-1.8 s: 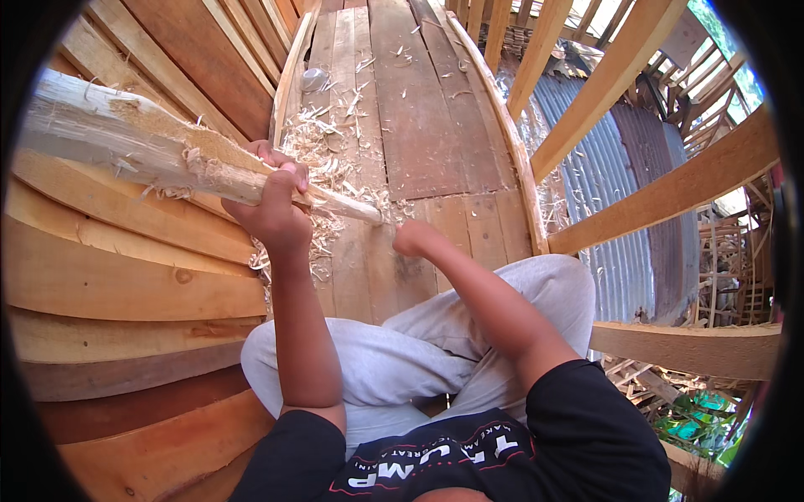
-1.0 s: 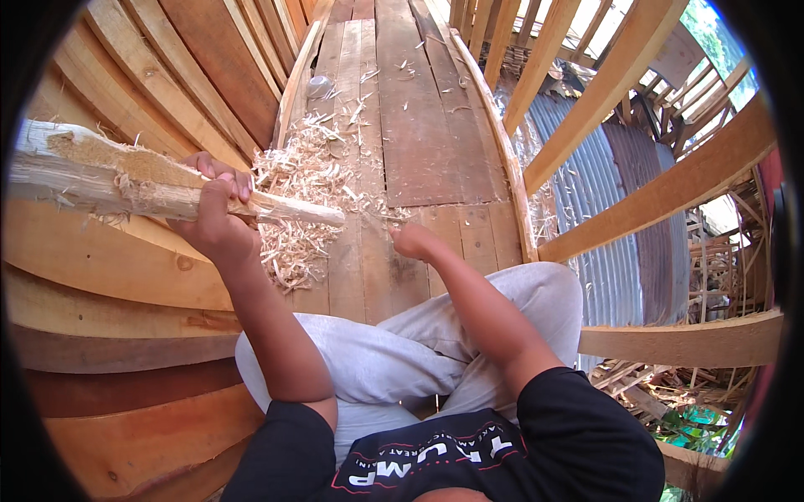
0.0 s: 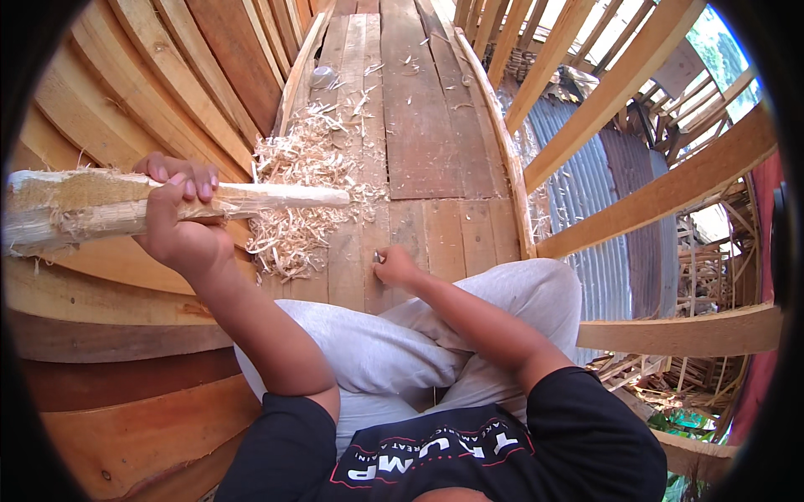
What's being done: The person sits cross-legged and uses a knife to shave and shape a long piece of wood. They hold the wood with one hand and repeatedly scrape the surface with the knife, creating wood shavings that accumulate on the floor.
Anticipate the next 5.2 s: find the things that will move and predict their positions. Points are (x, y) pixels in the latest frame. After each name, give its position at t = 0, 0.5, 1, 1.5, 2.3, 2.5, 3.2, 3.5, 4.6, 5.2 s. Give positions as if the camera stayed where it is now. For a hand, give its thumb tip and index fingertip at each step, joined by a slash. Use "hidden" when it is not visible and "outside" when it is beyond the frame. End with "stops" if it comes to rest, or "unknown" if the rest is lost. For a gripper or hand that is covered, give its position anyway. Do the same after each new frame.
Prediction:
long tapered wooden stick: (163, 205) (165, 212) (175, 206) (175, 204) (181, 196) (176, 195) (168, 190) (167, 191) (184, 141) (226, 116)
knife: (378, 255) (394, 204) (358, 215) (364, 209) (376, 195) (388, 174) (410, 151) (390, 150) (399, 135) (393, 195)
left hand: (177, 179)/(161, 177) (163, 190)/(148, 185) (173, 186)/(156, 178) (177, 183)/(161, 177) (188, 177)/(173, 171) (191, 177)/(177, 169) (193, 174)/(179, 163) (195, 174)/(181, 169) (254, 149)/(240, 139) (308, 145)/(291, 130)
right hand: (378, 264)/(376, 255) (390, 233)/(396, 228) (369, 237)/(375, 235) (377, 225)/(375, 223) (390, 206)/(387, 195) (393, 195)/(390, 183) (413, 158)/(410, 144) (394, 157)/(388, 148) (414, 142)/(415, 145) (387, 200)/(395, 210)

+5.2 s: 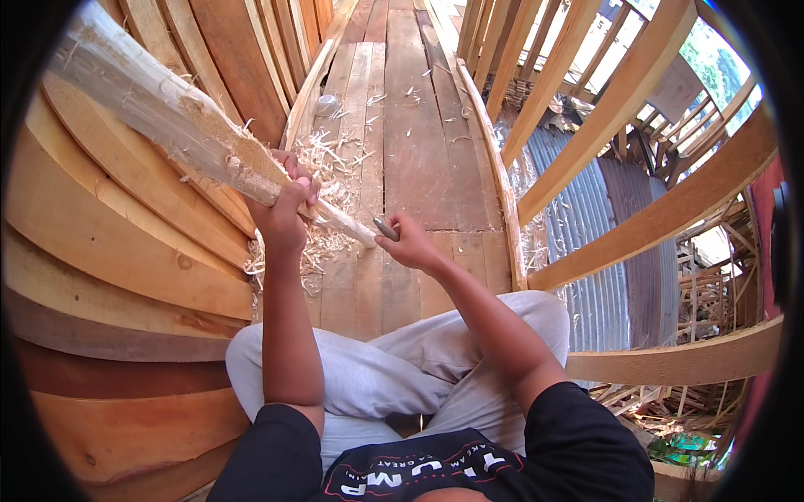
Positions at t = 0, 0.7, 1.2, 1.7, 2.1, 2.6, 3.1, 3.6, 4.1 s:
long tapered wooden stick: (226, 151) (252, 168) (269, 173) (259, 177) (260, 171) (236, 167) (232, 173) (213, 181) (248, 174)
knife: (384, 228) (337, 219) (363, 227) (343, 216) (343, 208) (331, 215) (359, 219) (325, 224) (336, 203)
left hand: (299, 183)/(284, 167) (295, 175)/(279, 162) (329, 191)/(314, 171) (313, 185)/(295, 169) (314, 191)/(298, 173) (293, 190)/(283, 159) (265, 166)/(257, 147) (269, 165)/(255, 158) (310, 166)/(295, 158)
right hand: (378, 233)/(385, 243) (367, 225)/(366, 249) (378, 225)/(377, 245) (375, 229)/(375, 247) (370, 218)/(369, 242) (365, 216)/(368, 244) (373, 220)/(377, 248) (360, 218)/(365, 251) (370, 210)/(368, 241)

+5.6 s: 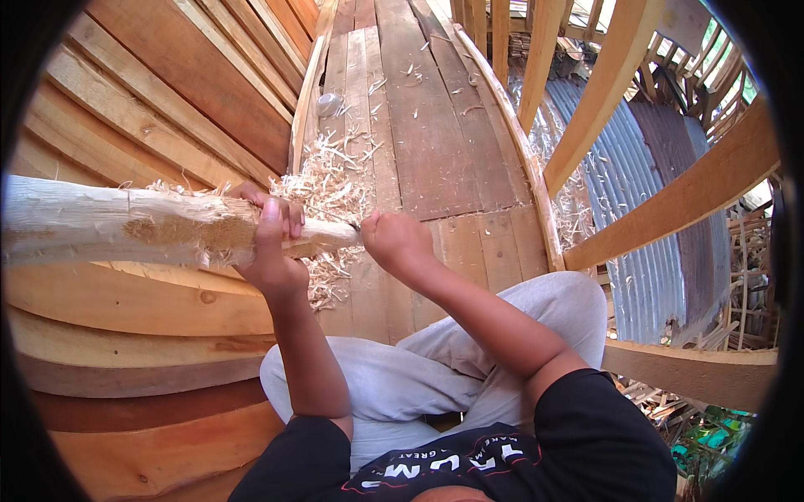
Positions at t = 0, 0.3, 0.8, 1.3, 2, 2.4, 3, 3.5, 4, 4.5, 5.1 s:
knife: (352, 225) (389, 214) (346, 214) (347, 217) (341, 209) (354, 219) (442, 169) (381, 222) (353, 223) (349, 211) (380, 225)
left hand: (276, 203)/(255, 193) (268, 205)/(253, 197) (261, 206)/(246, 198) (275, 207)/(260, 198) (262, 210)/(248, 202) (261, 218)/(251, 208) (243, 215)/(235, 211) (242, 205)/(233, 199) (249, 201)/(234, 196) (268, 203)/(252, 189) (252, 201)/(238, 191)
right hand: (374, 213)/(384, 238) (392, 203)/(407, 226) (369, 210)/(375, 240) (360, 218)/(391, 242) (357, 216)/(379, 252) (367, 223)/(393, 242) (444, 162)/(435, 184) (393, 223)/(402, 245) (376, 218)/(385, 243) (380, 215)/(390, 242) (390, 226)/(399, 247)

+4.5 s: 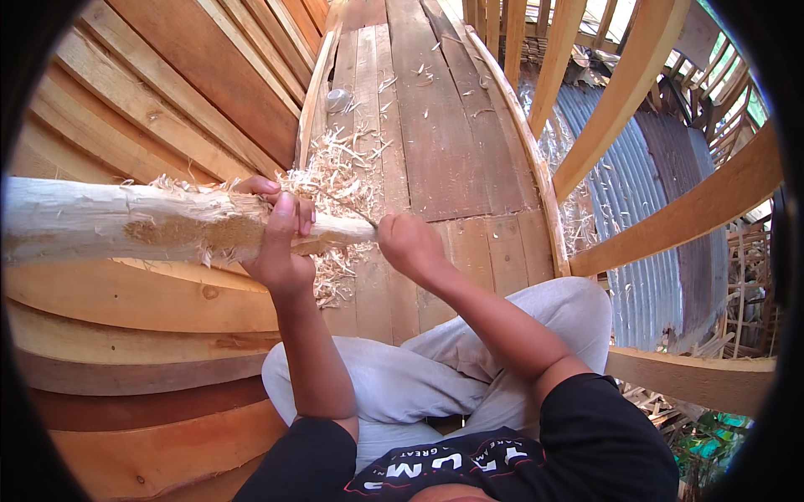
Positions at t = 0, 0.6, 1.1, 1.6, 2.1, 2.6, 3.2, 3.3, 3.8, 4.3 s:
knife: (356, 212) (385, 227) (345, 223) (362, 224) (375, 221) (353, 219) (346, 228) (346, 225) (356, 226) (371, 227)
left hand: (279, 202)/(261, 187) (261, 199)/(246, 188) (271, 200)/(255, 191) (280, 206)/(263, 192) (272, 202)/(252, 193) (268, 198)/(248, 189) (279, 210)/(262, 194) (263, 204)/(247, 191) (272, 197)/(251, 184) (299, 211)/(278, 191)

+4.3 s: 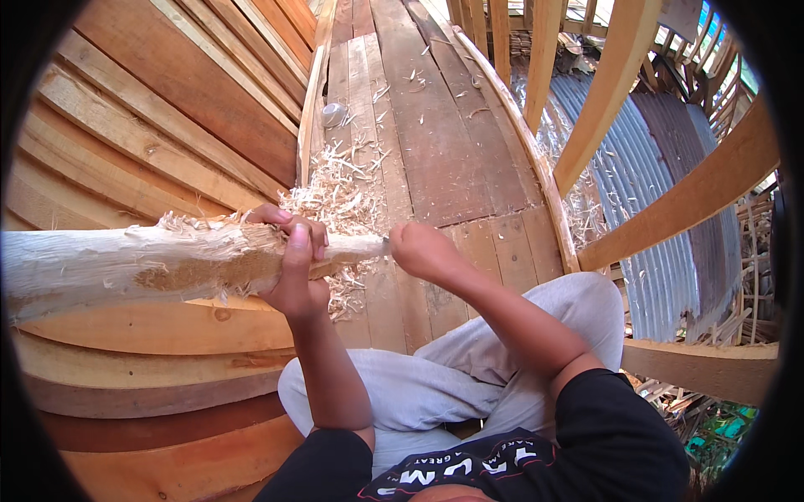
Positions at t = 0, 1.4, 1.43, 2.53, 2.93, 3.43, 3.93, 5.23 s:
long tapered wooden stick: (220, 259) (218, 255) (219, 253) (220, 251) (208, 246) stops
knife: (379, 236) (360, 237) (374, 235) (396, 236) (364, 230) (372, 218) (371, 226) (371, 226)
left hand: (300, 228)/(278, 211) (282, 224)/(259, 213) (287, 222)/(263, 211) (284, 223)/(262, 206) (262, 223)/(243, 208) (267, 221)/(247, 205) (270, 223)/(255, 208) (273, 222)/(256, 207)
right hand: (398, 228)/(411, 250) (390, 229)/(401, 254) (392, 227)/(403, 252) (405, 239)/(418, 246) (386, 229)/(404, 253) (391, 216)/(394, 245) (380, 230)/(409, 252) (383, 228)/(410, 250)

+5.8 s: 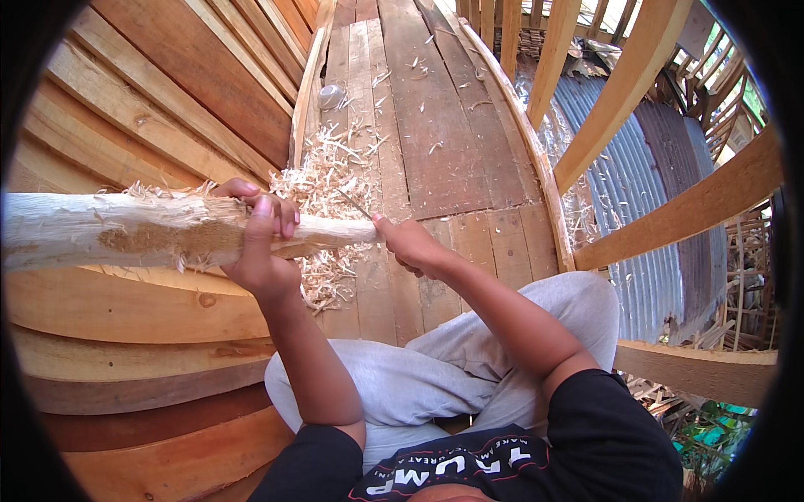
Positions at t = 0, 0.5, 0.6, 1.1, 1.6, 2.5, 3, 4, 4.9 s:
knife: (363, 211) (366, 209) (368, 212) (371, 211) (465, 188) (384, 185) (393, 196) (362, 227) (355, 211)
left hand: (266, 204)/(246, 187) (254, 200)/(240, 184) (255, 202)/(239, 187) (248, 201)/(232, 186) (240, 202)/(226, 188) (252, 200)/(238, 184) (248, 198)/(233, 184) (266, 202)/(226, 194) (274, 207)/(250, 192)
right hand: (376, 214)/(400, 248) (376, 217)/(404, 247) (379, 217)/(405, 246) (383, 219)/(403, 250) (473, 174)/(461, 197) (415, 201)/(405, 188) (413, 215)/(414, 217) (387, 223)/(396, 245) (393, 231)/(396, 239)

